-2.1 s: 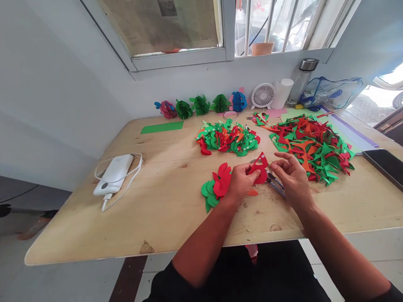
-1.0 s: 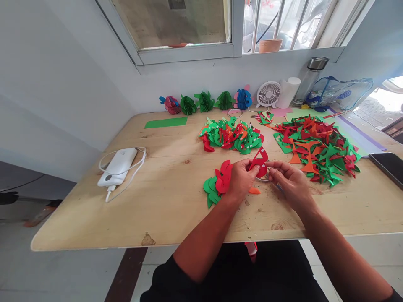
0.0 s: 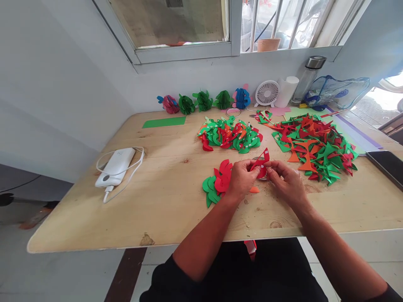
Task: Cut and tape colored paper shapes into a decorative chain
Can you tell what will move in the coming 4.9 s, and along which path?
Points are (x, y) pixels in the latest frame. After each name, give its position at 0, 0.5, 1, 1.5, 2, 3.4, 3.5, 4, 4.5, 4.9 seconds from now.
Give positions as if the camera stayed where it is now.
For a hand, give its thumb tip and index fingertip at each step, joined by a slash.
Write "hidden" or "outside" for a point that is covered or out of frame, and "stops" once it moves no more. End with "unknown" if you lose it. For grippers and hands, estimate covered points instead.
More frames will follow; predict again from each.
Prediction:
red paper cutout: (262, 164) (261, 165) (260, 164) (262, 164) (268, 164) (272, 172) (272, 172) (274, 175) (282, 172) (282, 172)
left hand: (262, 168)/(264, 167) (263, 168)/(265, 169) (261, 168)/(263, 167) (265, 170)/(267, 166) (266, 162)/(265, 163) (281, 175)/(276, 181) (279, 174)/(273, 182) (279, 176)/(275, 186) (280, 175)/(276, 188) (286, 183)/(280, 180)
right hand: (267, 170)/(263, 168) (268, 170)/(263, 169) (269, 168)/(265, 167) (265, 169)/(265, 171) (270, 167)/(270, 171) (276, 164)/(273, 168) (274, 164)/(272, 169) (279, 161)/(277, 167) (292, 157)/(287, 164) (294, 156)/(290, 163)

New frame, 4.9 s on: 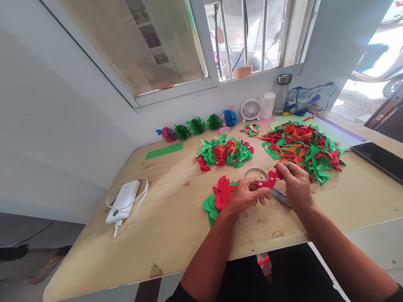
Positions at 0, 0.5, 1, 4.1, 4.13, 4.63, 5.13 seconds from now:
red paper cutout: (271, 180) (265, 171) (223, 157) hidden hidden hidden hidden
left hand: (273, 189)/(272, 186) (264, 180)/(261, 180) (226, 148)/(224, 149) (236, 190)/(238, 187) (238, 189)/(239, 186) (244, 186)/(242, 184) (242, 185)/(243, 186)
right hand: (278, 163)/(276, 169) (279, 162)/(274, 166) (282, 162)/(277, 162) (321, 210)/(312, 197) (313, 206)/(305, 196) (286, 199)/(281, 197) (277, 195)/(271, 196)

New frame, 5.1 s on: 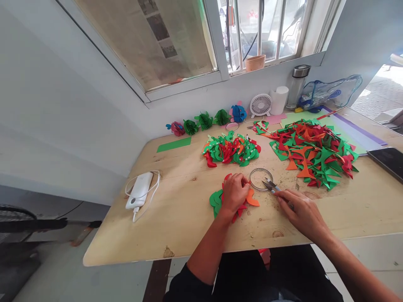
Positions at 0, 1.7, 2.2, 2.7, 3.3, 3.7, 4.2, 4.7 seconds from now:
orange paper cutout: (251, 197) hidden hidden (264, 196) (265, 192) (259, 189) (264, 200) (265, 200)

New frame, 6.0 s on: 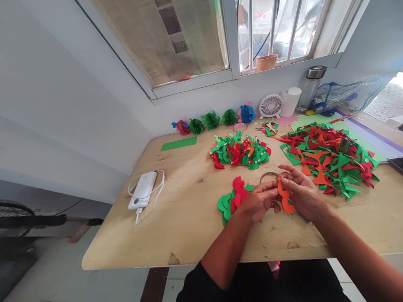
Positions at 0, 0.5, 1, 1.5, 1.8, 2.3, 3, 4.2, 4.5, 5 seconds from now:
orange paper cutout: (284, 196) (283, 193) (276, 188) (275, 191) (273, 192) (271, 190) (271, 190) (271, 191) (272, 191) (277, 190)
left hand: (282, 191)/(286, 190) (281, 191)/(277, 191) (277, 184)/(273, 186) (274, 181)/(272, 182) (273, 180)/(272, 182) (270, 181)/(269, 182) (271, 185)/(274, 184) (273, 185)/(274, 189) (271, 186)/(274, 188) (274, 189)/(278, 190)
right hand: (283, 179)/(280, 167) (285, 177)/(279, 168) (282, 178)/(280, 166) (277, 182)/(277, 168) (275, 182)/(275, 169) (277, 181)/(276, 174) (275, 183)/(272, 185) (276, 183)/(274, 185) (277, 181)/(273, 182) (279, 179)/(279, 182)

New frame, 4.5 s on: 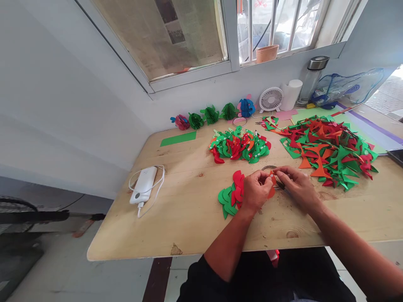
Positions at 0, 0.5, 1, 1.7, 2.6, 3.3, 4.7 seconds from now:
orange paper cutout: (272, 184) (276, 183) (267, 177) (278, 179) (268, 166) stops
thread snips: (288, 191) (288, 191) (288, 191) (314, 186) (305, 172) stops
thin tape roll: (271, 174) (271, 174) (271, 174) (274, 177) (274, 169) (278, 169) (280, 169)
left hand: (271, 178)/(273, 180) (273, 182)/(277, 182) (265, 176)/(266, 178) (273, 188)/(276, 186) (273, 174)/(270, 172) stops
right hand: (277, 173)/(273, 174) (278, 171)/(279, 174) (284, 183)/(284, 176) (302, 179)/(301, 175) (297, 170)/(292, 167) (292, 173)/(287, 173) (293, 174)/(288, 174)

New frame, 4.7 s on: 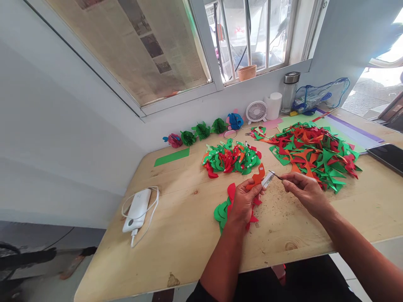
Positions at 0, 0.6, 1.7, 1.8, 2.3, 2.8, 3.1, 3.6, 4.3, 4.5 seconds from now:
right hand: (283, 182)/(278, 182) (282, 182)/(278, 180) (280, 185)/(277, 182) (280, 185)/(277, 182) (279, 185)/(277, 180) (279, 187)/(276, 182) stops

